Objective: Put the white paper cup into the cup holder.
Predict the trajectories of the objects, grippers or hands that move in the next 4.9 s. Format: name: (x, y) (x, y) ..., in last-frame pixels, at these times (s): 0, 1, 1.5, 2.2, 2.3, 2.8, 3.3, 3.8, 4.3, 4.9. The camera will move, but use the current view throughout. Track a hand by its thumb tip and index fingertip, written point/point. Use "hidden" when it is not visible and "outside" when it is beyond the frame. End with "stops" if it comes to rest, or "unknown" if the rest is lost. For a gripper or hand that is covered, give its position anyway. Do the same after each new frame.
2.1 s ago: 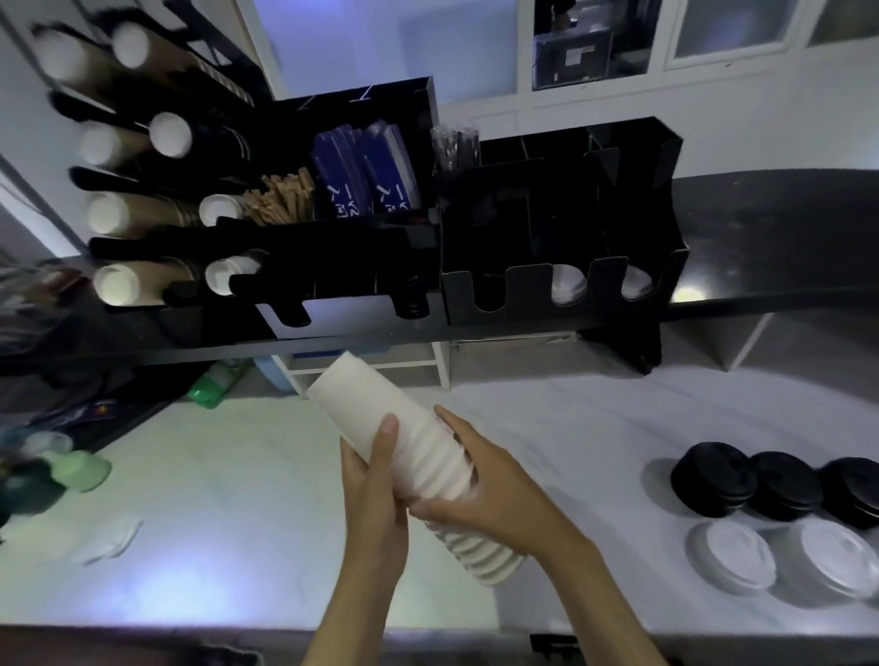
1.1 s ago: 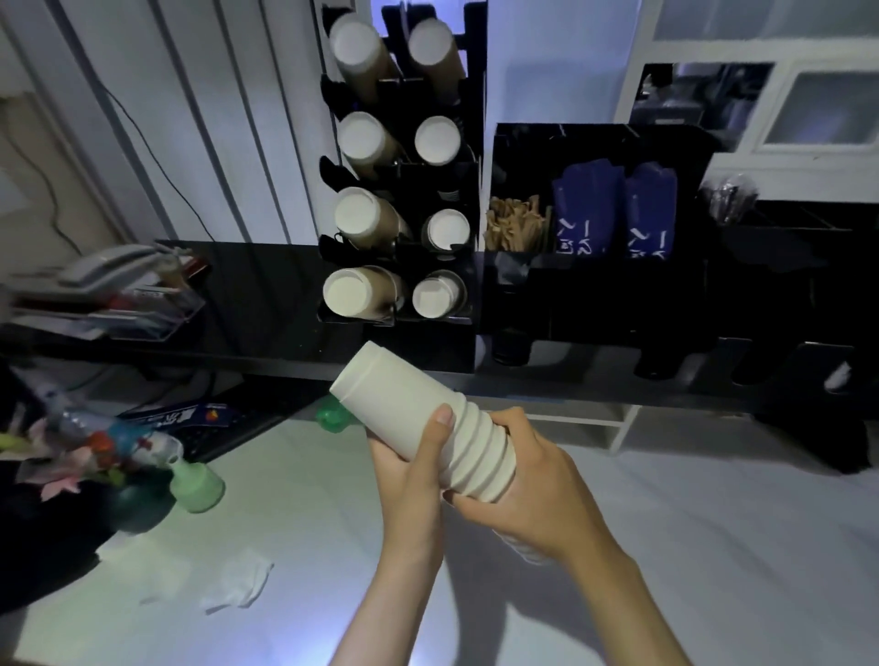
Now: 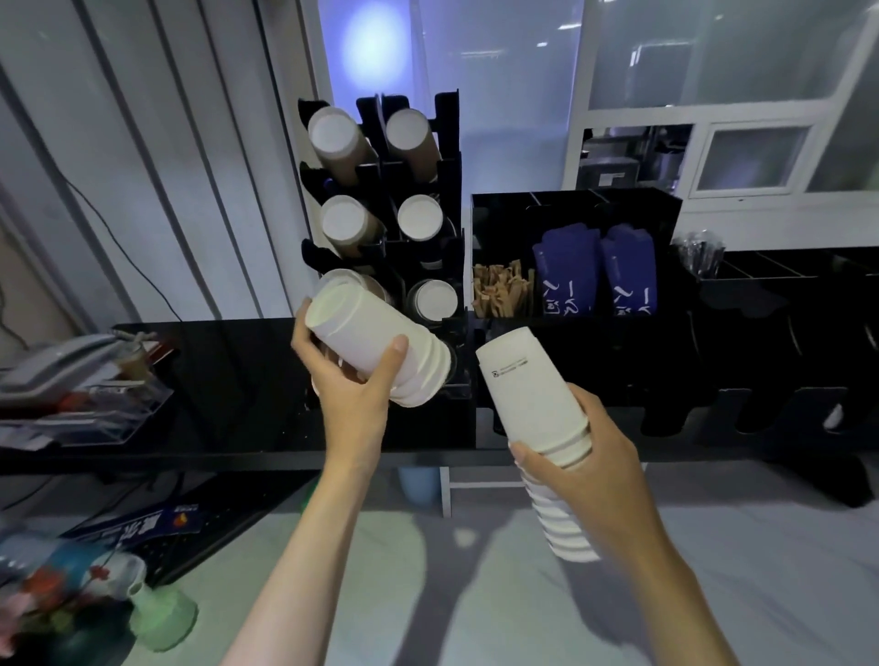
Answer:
stack of white paper cups: (547, 433) (558, 432) (560, 438) (568, 466) (555, 465) (506, 489) (515, 494) (499, 479) (555, 439) (550, 450)
small stack of white paper cups: (378, 341) (432, 365) stops
small stack of white paper cups: hidden hidden hidden hidden hidden hidden hidden hidden (391, 280) (441, 256)
left hand: (402, 344)/(318, 304) (434, 390)/(429, 346) (445, 390)/(446, 349) (471, 376)/(471, 360) (523, 400)/(505, 375) (516, 454)/(498, 434) (545, 483)/(516, 457) (495, 438)/(485, 426) (437, 286)/(377, 256) (467, 290)/(426, 232)
right hand: (519, 454)/(551, 394) (534, 451)/(568, 395) (532, 454)/(568, 398) (539, 484)/(578, 412) (521, 492)/(568, 406) (507, 558)/(532, 459) (523, 573)/(554, 494) (517, 536)/(549, 424) (539, 468)/(557, 406) (537, 483)/(562, 406)

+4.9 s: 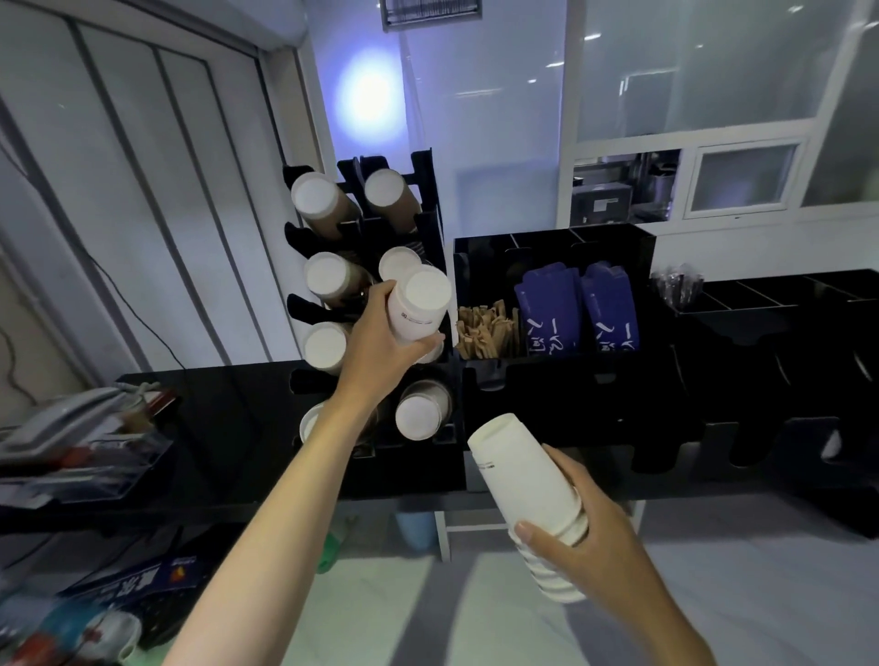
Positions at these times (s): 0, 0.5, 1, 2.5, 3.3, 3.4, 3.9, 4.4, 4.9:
stack of white paper cups: (530, 497) (532, 501) (531, 504) (492, 515) (518, 508) (524, 498) (543, 495) (534, 498) (525, 491)
small stack of white paper cups: (419, 305) (413, 316) (416, 332) (411, 348) stops
small stack of white paper cups: hidden hidden hidden hidden (368, 419) (370, 409) (419, 409) stops
left hand: (444, 337)/(403, 283) (439, 335)/(405, 287) (420, 351)/(411, 296) (467, 470)/(464, 455) (394, 416)/(321, 394) (403, 415)/(318, 376) (424, 433)/(400, 379) (425, 440)/(411, 403) (435, 434)/(412, 410)
right hand: (518, 532)/(541, 451) (520, 538)/(541, 460) (522, 541)/(541, 463) (532, 554)/(537, 491) (526, 543)/(542, 476) (536, 533)/(551, 469) (551, 528)/(565, 471) (546, 531)/(559, 476) (542, 522)/(549, 472)

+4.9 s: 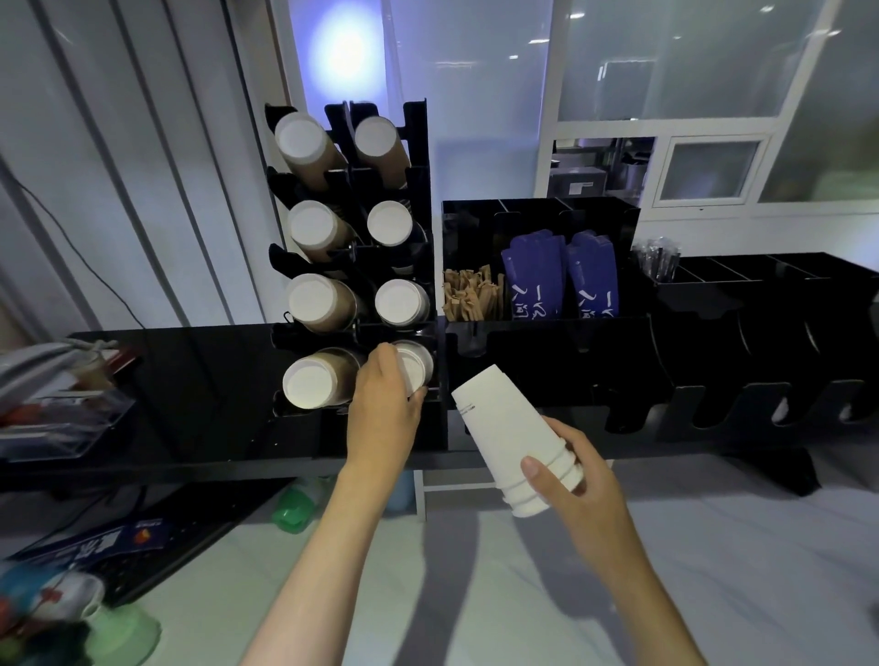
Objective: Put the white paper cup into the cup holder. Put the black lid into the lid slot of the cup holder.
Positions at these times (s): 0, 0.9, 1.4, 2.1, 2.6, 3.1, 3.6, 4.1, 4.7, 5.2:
stack of white paper cups: (515, 439) (422, 348) (383, 275) (400, 293) stops
left hand: (421, 391)/(399, 367) (420, 348)/(377, 282) (397, 293)/(348, 226) (405, 313)/(391, 256) (414, 370)/(395, 269) (404, 352)/(387, 281) (398, 368)/(391, 298) (505, 521)/(510, 475) outside/(700, 637) outside
right hand: (530, 469)/(536, 425) (455, 386)/(470, 332) (435, 411)/(437, 370) (443, 415)/(438, 372) (442, 422)/(438, 374) (440, 423)/(437, 373) (441, 428)/(447, 372) (606, 535)/(597, 510) outside outside

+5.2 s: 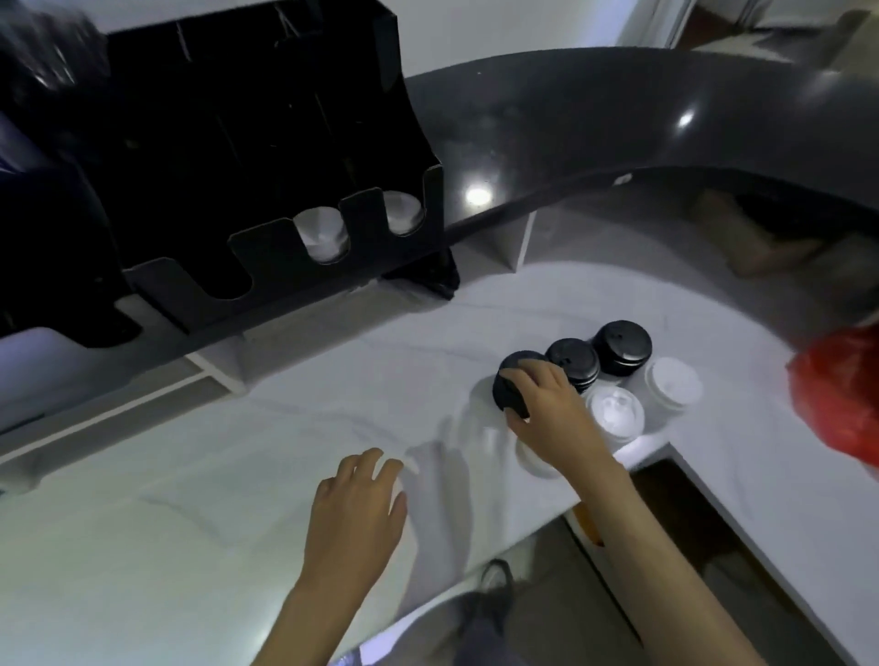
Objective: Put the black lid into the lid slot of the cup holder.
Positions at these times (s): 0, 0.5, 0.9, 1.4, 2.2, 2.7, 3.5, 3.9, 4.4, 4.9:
stack of black lids: (519, 383) (517, 380) (507, 378) (278, 496) (135, 579) (117, 501) (89, 491) (114, 477) (58, 555) (101, 535)
small stack of black lids: hidden hidden hidden hidden hidden (166, 445) (216, 263) (221, 266) (223, 269) (167, 284)
left hand: (391, 517)/(392, 487) (404, 515)/(401, 485) (402, 489)/(391, 440) (279, 505)/(266, 441) (120, 616)/(118, 532) (123, 501)/(114, 450) (98, 483)/(82, 449) (133, 469)/(108, 435) (65, 548)/(49, 501) (113, 535)/(79, 495)
right hand: (514, 418)/(511, 379) (517, 423)/(507, 378) (499, 413)/(496, 367) (260, 547)/(263, 458) (163, 609)/(161, 511) (183, 476)/(183, 385) (232, 283)/(207, 229) (229, 289)/(214, 246) (232, 281)/(227, 254) (153, 563)/(84, 471)

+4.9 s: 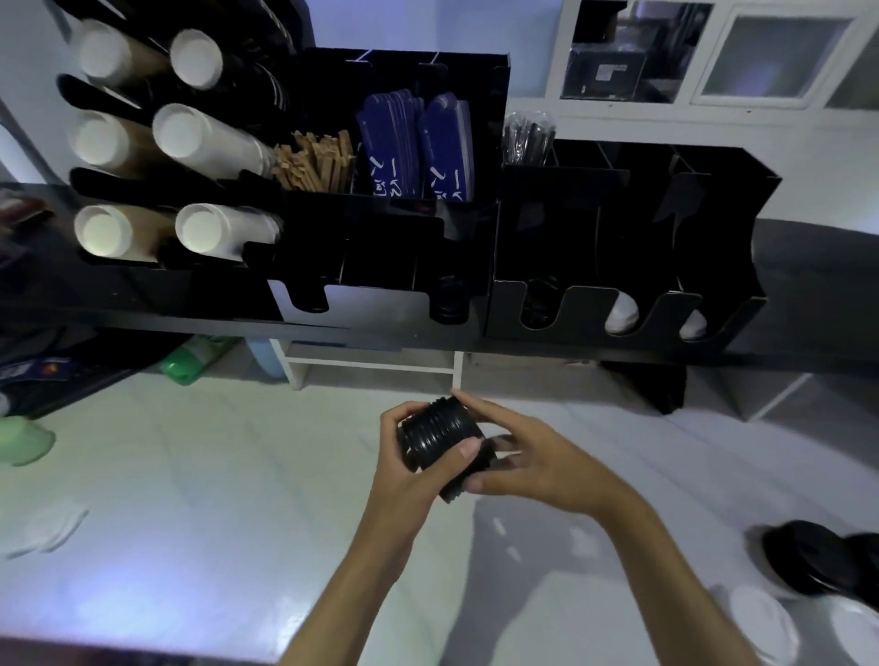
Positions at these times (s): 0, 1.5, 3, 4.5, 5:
stack of black lids: (445, 445) (370, 363) (399, 421) (141, 367) (157, 344)
small stack of black lids: hidden (452, 260) (450, 294) stops
small stack of black lids: hidden hidden hidden (155, 328) (278, 247)
left hand: (472, 449)/(435, 410) (387, 362)/(364, 344) (417, 442)/(383, 393) (140, 375)/(154, 336) (150, 350)/(170, 320)
right hand: (465, 486)/(451, 397) (452, 300)/(454, 247) (401, 468)/(397, 378) (179, 369)/(216, 298) (295, 284)/(303, 219)

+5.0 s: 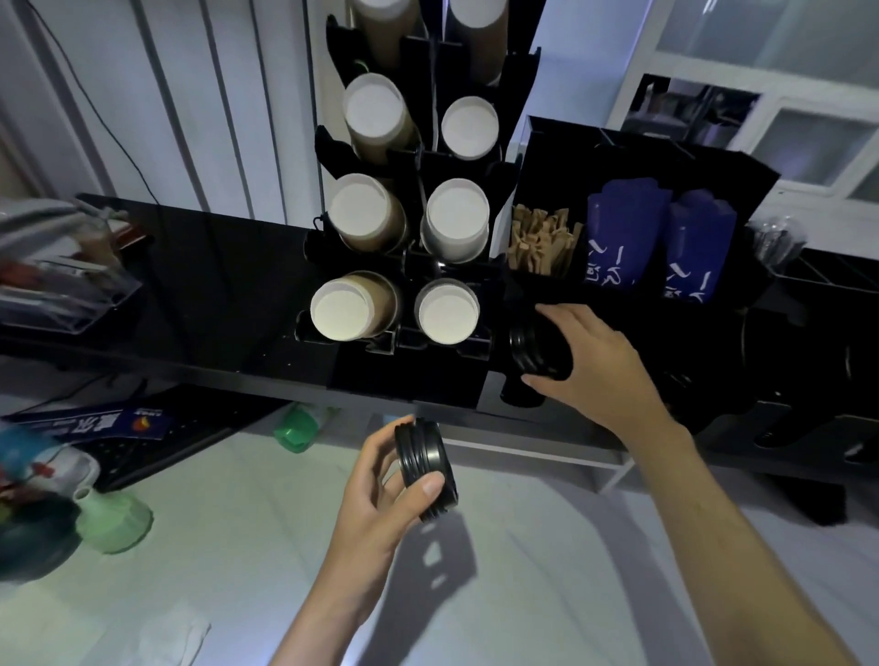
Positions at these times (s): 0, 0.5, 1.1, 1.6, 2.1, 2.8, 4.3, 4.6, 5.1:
stack of black lids: (426, 467) (439, 457) (468, 503) (525, 507) (564, 356) (522, 380) (530, 386) stops
small stack of black lids: (540, 346) (524, 382) (527, 388) (527, 388) hidden hidden hidden hidden hidden
left hand: (440, 483)/(419, 427) (453, 473)/(435, 422) (486, 519)/(461, 460) (542, 522)/(517, 469) (520, 452)/(514, 378) (508, 458)/(504, 392) (704, 608)/(697, 570) outside/(788, 657) outside
right hand: (525, 381)/(540, 308) (522, 408)/(512, 359) (518, 409)/(505, 354) (512, 551)/(535, 497) (539, 389)/(574, 352) (521, 401)/(525, 369) (789, 661)/(777, 643) outside outside

